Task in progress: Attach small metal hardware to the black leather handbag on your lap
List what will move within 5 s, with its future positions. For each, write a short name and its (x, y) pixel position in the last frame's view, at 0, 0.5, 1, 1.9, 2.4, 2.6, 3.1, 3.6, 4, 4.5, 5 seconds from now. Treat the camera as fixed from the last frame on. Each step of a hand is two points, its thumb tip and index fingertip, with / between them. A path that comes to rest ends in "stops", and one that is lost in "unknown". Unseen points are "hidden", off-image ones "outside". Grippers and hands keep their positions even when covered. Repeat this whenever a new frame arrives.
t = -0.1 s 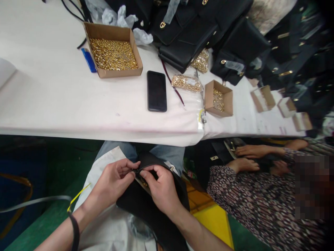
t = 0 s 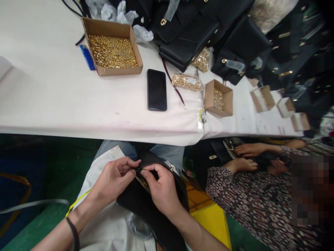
black leather handbag: (151, 197) (149, 197) (158, 197) (159, 201) (161, 199) (161, 198) (162, 196) (164, 200) (166, 197) stops
left hand: (138, 173)/(140, 167) (136, 172)/(139, 167) (143, 172)/(142, 167) (145, 174)/(145, 169) (143, 176)/(145, 170) (145, 177)/(145, 171) (144, 179)/(145, 176) (151, 177)/(154, 176) (152, 184)/(160, 181) (153, 182)/(162, 181) (152, 178)/(159, 177)
right hand: (145, 169)/(143, 170) (141, 171)/(140, 173) (145, 172)/(145, 175) (149, 177)/(146, 178) (147, 175)/(143, 174) (145, 174)/(143, 172) (146, 175)/(145, 173) (154, 174)/(153, 168) (158, 179)/(158, 174) (157, 180)/(157, 168) (156, 176)/(156, 166)

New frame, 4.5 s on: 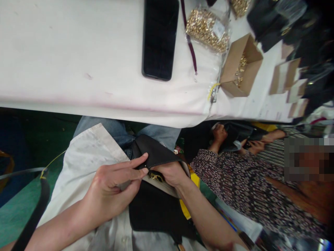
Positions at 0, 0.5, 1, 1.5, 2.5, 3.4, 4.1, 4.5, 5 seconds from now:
black leather handbag: (157, 187) (155, 185) (158, 186) (163, 187) (162, 186) (162, 203) (157, 198) (159, 203) (159, 207)
left hand: (141, 174)/(152, 175) (140, 169)/(148, 168) (143, 161)/(143, 156) (152, 159)/(148, 149) (156, 154)/(152, 145) (159, 185)/(148, 161) (149, 184)/(139, 148) (150, 186)/(143, 154) (147, 191)/(145, 157)
right hand: (147, 165)/(148, 151) (146, 161)/(147, 149) (148, 170)/(145, 160) (157, 161)/(151, 155) (155, 154)/(157, 148) (154, 173)/(146, 170) (151, 164)/(145, 164) (154, 167)/(146, 168) (152, 173)/(141, 161)

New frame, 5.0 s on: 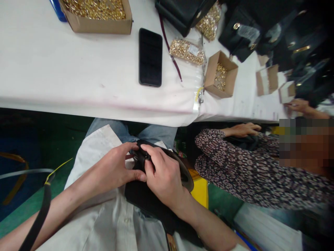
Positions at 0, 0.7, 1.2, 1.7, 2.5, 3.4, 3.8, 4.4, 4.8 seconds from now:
black leather handbag: (158, 187) (158, 186) (160, 186) (163, 185) (164, 176) stops
left hand: (147, 175)/(145, 148) (147, 173)/(143, 149) (146, 167)/(145, 150) (141, 161)/(144, 165) (144, 149)/(143, 157) (146, 151)/(147, 153) (146, 148)/(147, 149) stops
right hand: (151, 159)/(141, 147) (152, 159)/(143, 151) (152, 159)/(143, 152) (150, 159)/(140, 151) (150, 151)/(142, 144) (151, 154)/(150, 155) (152, 151)/(149, 151) (152, 153)/(147, 145) (151, 153)/(147, 145)

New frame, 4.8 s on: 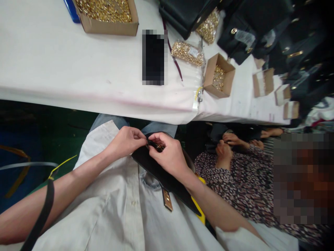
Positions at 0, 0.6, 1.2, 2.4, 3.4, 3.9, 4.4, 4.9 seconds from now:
left hand: (146, 142)/(147, 143) (145, 142)/(146, 142) (141, 141)/(144, 135) (155, 148)/(155, 139) (150, 143)/(153, 145) (149, 143)/(153, 145) (151, 143)/(154, 144) (151, 143)/(157, 144)
right hand: (153, 146)/(149, 139) (149, 145)/(142, 137) (149, 143)/(147, 144) (157, 141)/(156, 131) (154, 145)/(151, 138) (157, 147)/(150, 138) stops

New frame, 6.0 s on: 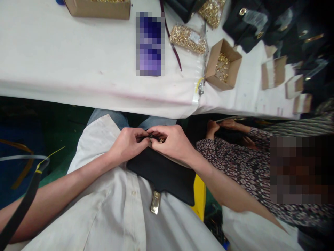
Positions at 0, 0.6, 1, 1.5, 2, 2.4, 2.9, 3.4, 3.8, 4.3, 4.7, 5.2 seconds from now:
black leather handbag: (162, 169) (161, 170) (160, 170) (159, 171) (160, 171) (165, 166) (166, 166) (168, 166) (173, 167) (170, 161) (171, 159) (167, 166)
left hand: (148, 139)/(151, 141) (149, 140)/(152, 140) (146, 141)/(149, 140) (146, 141)/(151, 140) (147, 143)/(150, 144) (153, 146)/(152, 138) (145, 144)/(151, 142) (145, 145)/(154, 142) (148, 148)/(150, 151) (147, 150)/(143, 152) (149, 143)/(143, 152) (144, 148)/(142, 150)
right hand: (153, 140)/(145, 135) (154, 140)/(147, 135) (152, 141)/(144, 134) (151, 140)/(145, 131) (153, 138)/(147, 130) (153, 132)/(146, 127) (157, 134)/(146, 133) (158, 136)/(147, 136) (161, 137)/(151, 139) (154, 144)/(143, 140) (151, 144)/(139, 136) (149, 143)/(141, 142)

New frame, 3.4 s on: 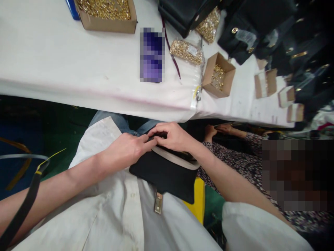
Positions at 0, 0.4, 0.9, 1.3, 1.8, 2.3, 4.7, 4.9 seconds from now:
black leather handbag: (166, 167) (171, 169) (168, 163) (169, 160) (165, 168) (164, 167) (148, 159) (162, 169)
left hand: (144, 146)/(153, 144) (148, 149)/(149, 153) (146, 151)/(142, 153) (148, 144)/(142, 153) (144, 150)/(141, 152) (142, 149)/(144, 153) unknown
right hand: (157, 138)/(147, 137) (160, 139)/(151, 141) (154, 146)/(143, 142) (150, 146)/(139, 137) (148, 145)/(141, 144) (147, 144)/(140, 146) (146, 141)/(135, 138) (146, 145)/(137, 140)

